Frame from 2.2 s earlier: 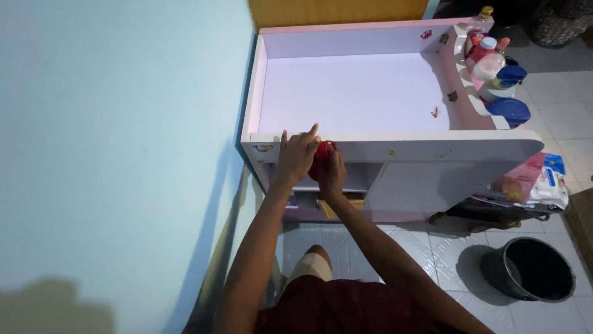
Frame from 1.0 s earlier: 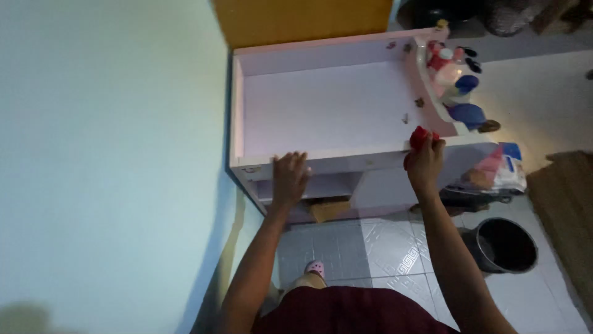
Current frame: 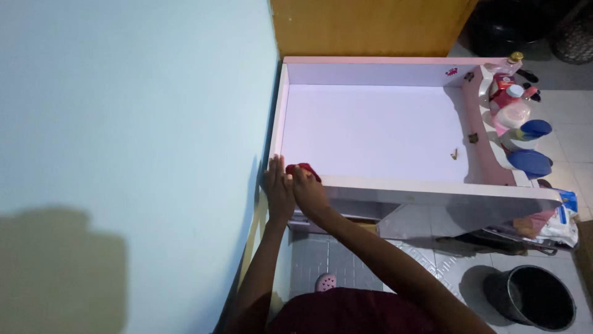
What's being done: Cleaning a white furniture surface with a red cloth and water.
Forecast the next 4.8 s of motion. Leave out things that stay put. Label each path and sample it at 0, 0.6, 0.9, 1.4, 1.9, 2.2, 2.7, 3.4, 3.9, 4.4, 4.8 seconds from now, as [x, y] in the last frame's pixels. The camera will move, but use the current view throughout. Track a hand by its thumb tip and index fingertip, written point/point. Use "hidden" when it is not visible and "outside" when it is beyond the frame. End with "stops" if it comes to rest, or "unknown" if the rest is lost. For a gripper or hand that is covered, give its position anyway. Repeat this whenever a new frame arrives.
red cloth: [303, 172] [346, 191] [389, 189] [397, 144] [420, 112] [422, 92] [418, 92] [405, 96] [396, 114] [384, 103] [384, 97]
left hand: [289, 176]/[281, 157] [311, 169]/[300, 150] [322, 165]/[312, 146] [383, 137]/[370, 124] [420, 100]/[407, 101] [383, 75]/[383, 82] [380, 74]/[399, 57] [379, 75]/[376, 68] [371, 76]/[369, 86] [353, 75]/[354, 79] [367, 82]/[371, 66]
right hand: [294, 186]/[292, 173] [351, 205]/[345, 188] [391, 188]/[395, 176] [422, 142]/[404, 131] [432, 104]/[429, 105] [461, 93]/[465, 78] [453, 102]/[442, 96] [435, 107]/[443, 90] [428, 106]/[417, 99] [429, 96]/[423, 88] [439, 92]/[428, 70]

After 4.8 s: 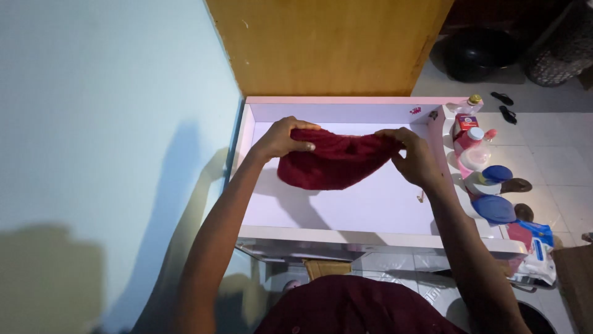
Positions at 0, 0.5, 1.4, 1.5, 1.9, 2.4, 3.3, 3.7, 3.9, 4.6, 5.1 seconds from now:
red cloth: [334, 161] [348, 161] [334, 154] [339, 150] [346, 160] [296, 174] [284, 205] [341, 221] [387, 222] [314, 207] [335, 181]
left hand: [315, 146]/[319, 128] [338, 135]/[343, 133] [334, 131]/[332, 113] [335, 131]/[335, 112] [321, 150]/[319, 136] [281, 190]/[270, 177] [275, 198]/[258, 182] [291, 206]/[278, 183] [302, 205]/[289, 181] [307, 203]/[296, 182] [293, 205]/[287, 182]
right hand: [390, 156]/[377, 134] [367, 149]/[352, 139] [359, 151]/[355, 155] [358, 152]/[334, 167] [358, 154]/[349, 151] [300, 183]/[305, 169] [272, 224]/[269, 214] [349, 226]/[343, 216] [391, 228]/[388, 215] [293, 232]/[291, 209] [332, 198]/[321, 183]

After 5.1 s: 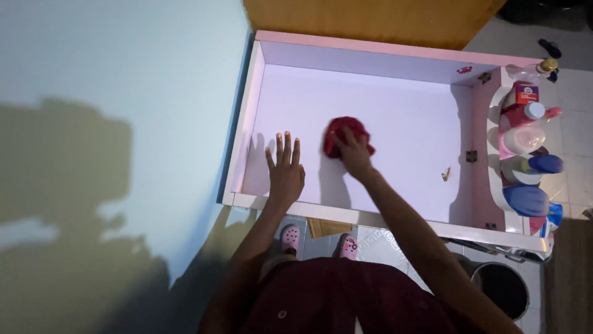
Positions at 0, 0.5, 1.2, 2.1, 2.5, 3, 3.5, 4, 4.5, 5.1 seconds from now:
red cloth: [346, 136] [418, 154] [306, 161] [362, 99] [404, 140] [322, 104] [368, 97] [378, 102] [285, 85] [361, 93]
left hand: [300, 167]/[296, 140] [292, 168]/[295, 138] [298, 160]/[286, 137] [308, 143]/[288, 116] [319, 141]/[302, 116] [313, 134]/[301, 109] [313, 133]/[299, 109] [315, 132]/[300, 109] [314, 138]/[300, 114] [310, 133]/[298, 111]
right hand: [340, 156]/[329, 138] [404, 168]/[409, 141] [290, 192]/[282, 179] [350, 113]/[352, 93] [385, 146]/[396, 125] [306, 127]/[302, 104] [357, 107]/[361, 88] [361, 104]/[369, 86] [275, 100]/[268, 80] [351, 107]/[347, 87]

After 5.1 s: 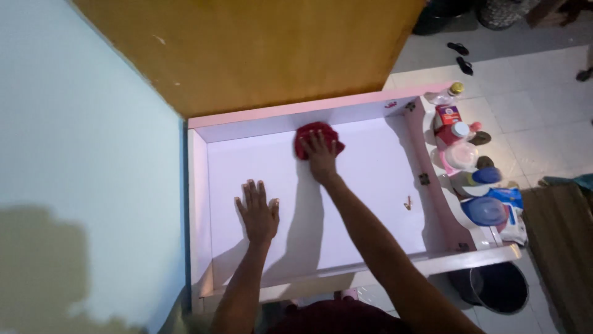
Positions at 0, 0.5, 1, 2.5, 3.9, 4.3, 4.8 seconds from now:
red cloth: [317, 141] [391, 135] [397, 154] [399, 226] [390, 209] [386, 201] [391, 157]
left hand: [277, 200]/[259, 181] [277, 201]/[260, 182] [277, 198]/[259, 179] [389, 236]/[383, 211] [360, 222]/[357, 195] [361, 202]/[362, 205] [343, 209]/[326, 196]
right hand: [311, 156]/[301, 139] [378, 144]/[379, 124] [384, 162]/[386, 143] [410, 223]/[401, 210] [420, 207]/[411, 188] [390, 200]/[383, 189] [395, 168]/[387, 152]

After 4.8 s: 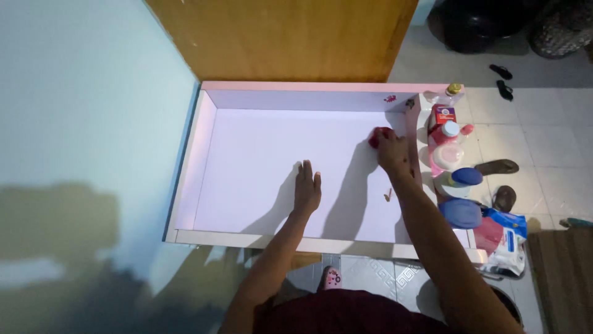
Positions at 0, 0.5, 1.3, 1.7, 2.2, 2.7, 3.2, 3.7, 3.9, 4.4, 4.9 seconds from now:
red cloth: [380, 137] [344, 204] [308, 146] [319, 200] [336, 123] [279, 117] [240, 150] [287, 193] [327, 149] [317, 157] [319, 129]
left hand: [319, 175]/[307, 161] [318, 179]/[310, 161] [267, 190]/[257, 165] [268, 193]/[260, 168] [270, 191]/[258, 167] [256, 189]/[234, 171] [229, 184]/[207, 164] [224, 189]/[206, 168] [228, 188]/[211, 167] [291, 175]/[285, 150] [314, 159]/[298, 140]
right hand: [382, 148]/[377, 132] [354, 209]/[338, 204] [314, 153]/[303, 145] [333, 210]/[312, 207] [335, 130]/[335, 114] [279, 129]/[277, 112] [250, 161]/[233, 147] [292, 204]/[280, 189] [332, 157]/[323, 143] [315, 166]/[310, 158] [311, 141]/[306, 129]

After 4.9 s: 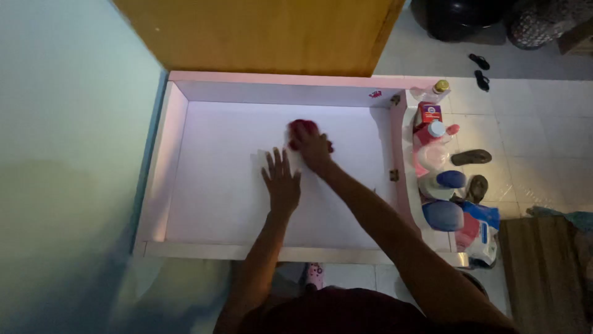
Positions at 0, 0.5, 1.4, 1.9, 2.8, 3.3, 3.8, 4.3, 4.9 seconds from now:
red cloth: [305, 134] [378, 112] [359, 130] [380, 119] [358, 117] [378, 151] [382, 193] [380, 229] [357, 219]
left hand: [300, 170]/[284, 149] [307, 169]/[290, 149] [333, 177]/[328, 152] [331, 177]/[326, 151] [328, 175]/[323, 151] [327, 175]/[322, 152] [325, 177]/[321, 154] [325, 183]/[321, 164] [333, 192]/[338, 192]
right hand: [297, 146]/[291, 133] [363, 120]/[375, 105] [347, 137]/[351, 119] [365, 122]/[375, 103] [345, 121]/[350, 104] [364, 136]/[368, 138] [365, 178]/[371, 176] [358, 215]/[363, 210] [365, 217]/[357, 207]

